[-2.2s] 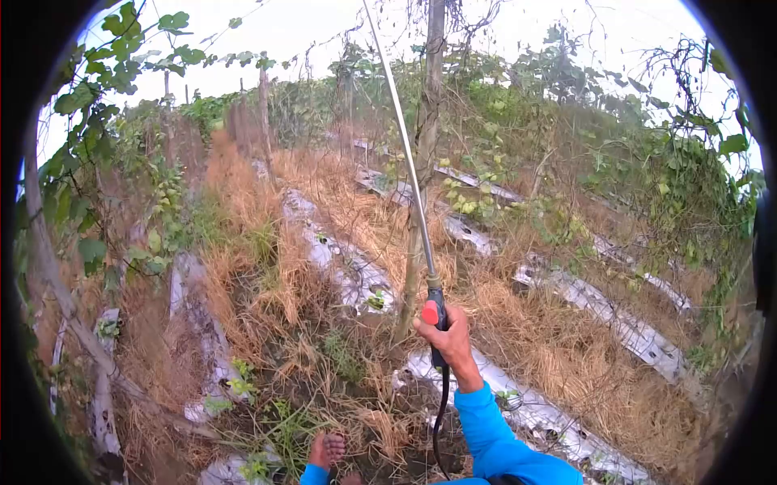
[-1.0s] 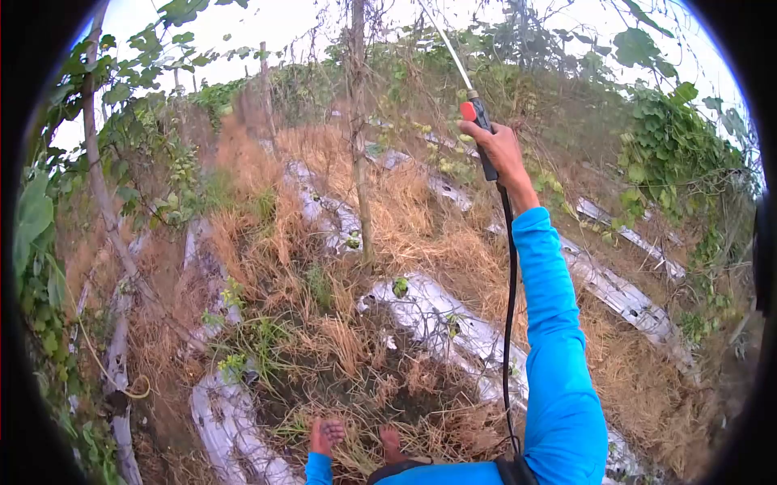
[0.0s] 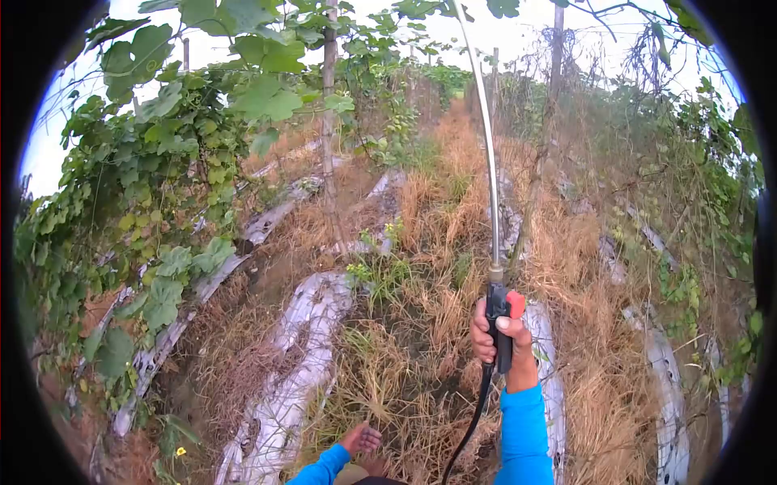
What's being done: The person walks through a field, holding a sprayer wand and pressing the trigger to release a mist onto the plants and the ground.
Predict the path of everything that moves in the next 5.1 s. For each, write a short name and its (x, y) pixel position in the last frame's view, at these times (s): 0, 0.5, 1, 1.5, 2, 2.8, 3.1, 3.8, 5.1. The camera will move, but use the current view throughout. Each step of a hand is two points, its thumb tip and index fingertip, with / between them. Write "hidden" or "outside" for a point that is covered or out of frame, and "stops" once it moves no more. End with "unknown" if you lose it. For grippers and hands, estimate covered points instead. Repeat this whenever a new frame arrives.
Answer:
metal sprayer wand with black and red handle: (497, 278) outside hidden hidden hidden hidden hidden hidden hidden
left hand: (364, 421)/(378, 436) (341, 442)/(359, 455) outside outside outside unknown
right hand: (501, 322)/(488, 326) (481, 2)/(427, 106) unknown

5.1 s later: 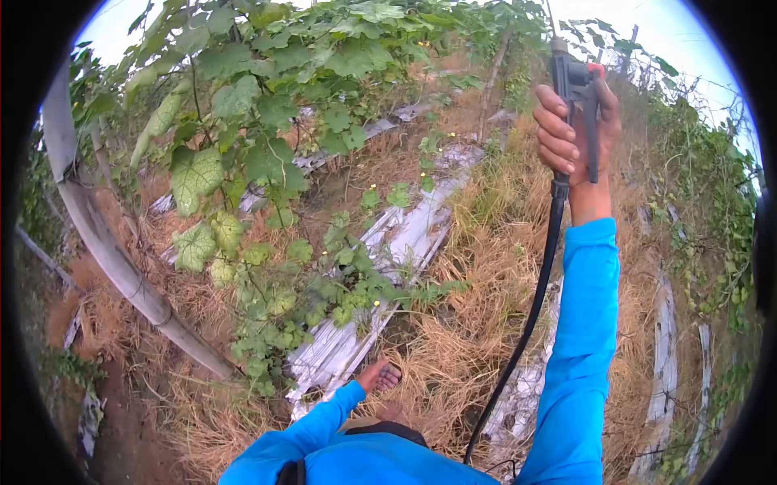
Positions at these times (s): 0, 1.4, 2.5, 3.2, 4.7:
metal sprayer wand with black and red handle: (560, 53) outside hidden hidden hidden
left hand: (386, 356)/(399, 376) (317, 470)/(323, 483) outside outside unknown
right hand: (603, 86)/(571, 113) outside unknown

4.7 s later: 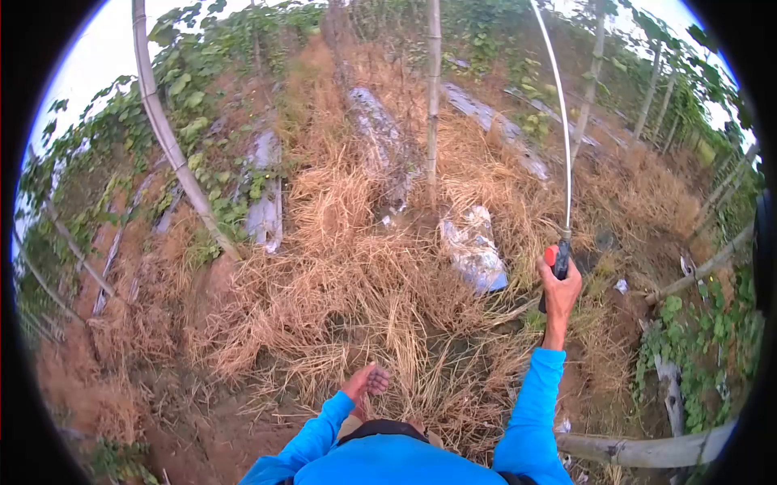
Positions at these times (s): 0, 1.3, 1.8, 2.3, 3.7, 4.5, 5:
metal sprayer wand with black and red handle: (565, 240) (292, 385) outside outside hidden hidden hidden
left hand: (368, 360)/(386, 374) (323, 432)/(344, 436) outside outside outside unknown
right hand: (542, 259)/(550, 263) (320, 432)/(311, 418) outside outside unknown

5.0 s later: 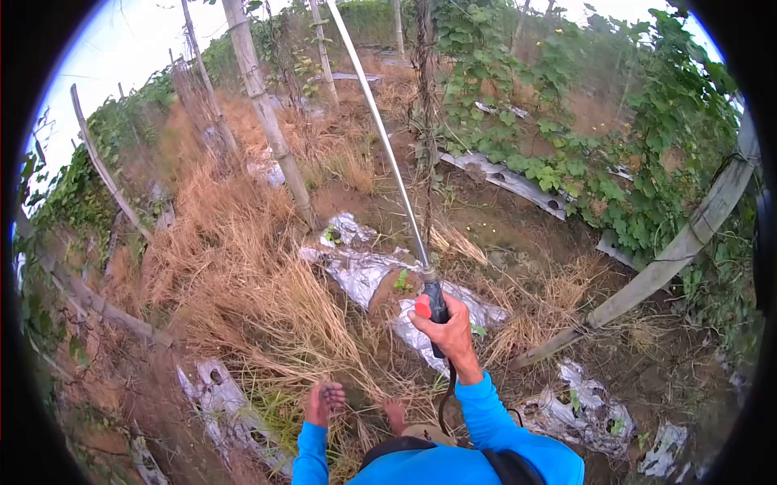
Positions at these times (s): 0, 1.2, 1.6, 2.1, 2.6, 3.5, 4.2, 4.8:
metal sprayer wand with black and red handle: (430, 278) (600, 463) outside hidden hidden hidden hidden hidden
left hand: (313, 381)/(336, 388) outside outside outside outside unknown
right hand: (412, 315)/(426, 309) (597, 484)/(588, 475) outside unknown

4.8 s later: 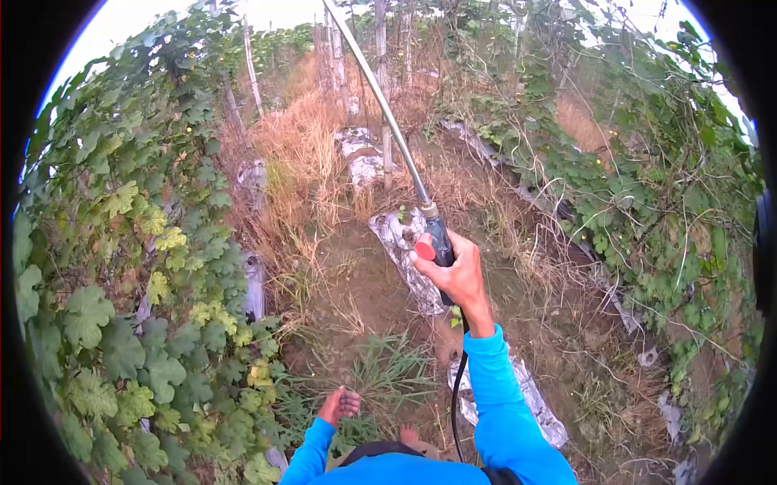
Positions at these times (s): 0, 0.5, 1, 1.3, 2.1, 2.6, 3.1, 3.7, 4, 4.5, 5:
metal sprayer wand with black and red handle: (430, 213) (517, 361) outside outside hidden hidden hidden hidden hidden hidden hidden
left hand: (340, 386)/(357, 398) (343, 462)/(360, 470) outside outside outside unknown
right hand: (415, 258)/(427, 246) (468, 409)/(486, 394) outside outside unknown

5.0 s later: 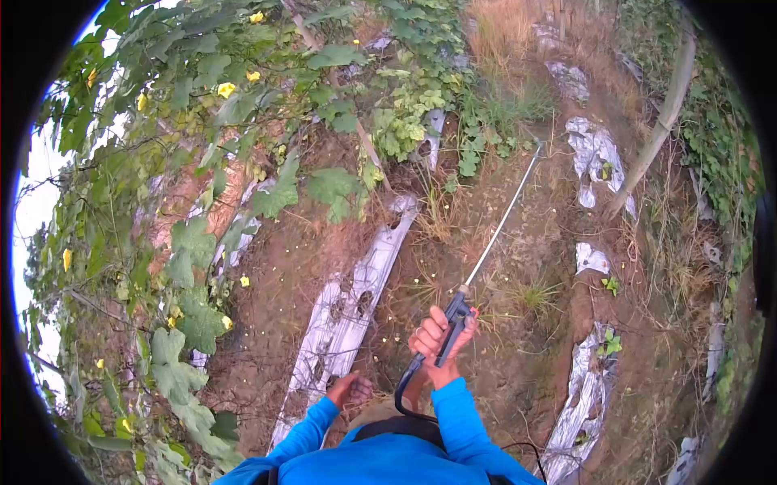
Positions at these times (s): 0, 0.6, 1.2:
metal sprayer wand with black and red handle: (463, 292) (404, 203) (393, 206)
left hand: (354, 372)/(368, 385) (334, 313)/(347, 327) (338, 307)/(351, 321)
right hand: (474, 321)/(445, 330) (415, 223)/(400, 232) (409, 225)/(391, 238)

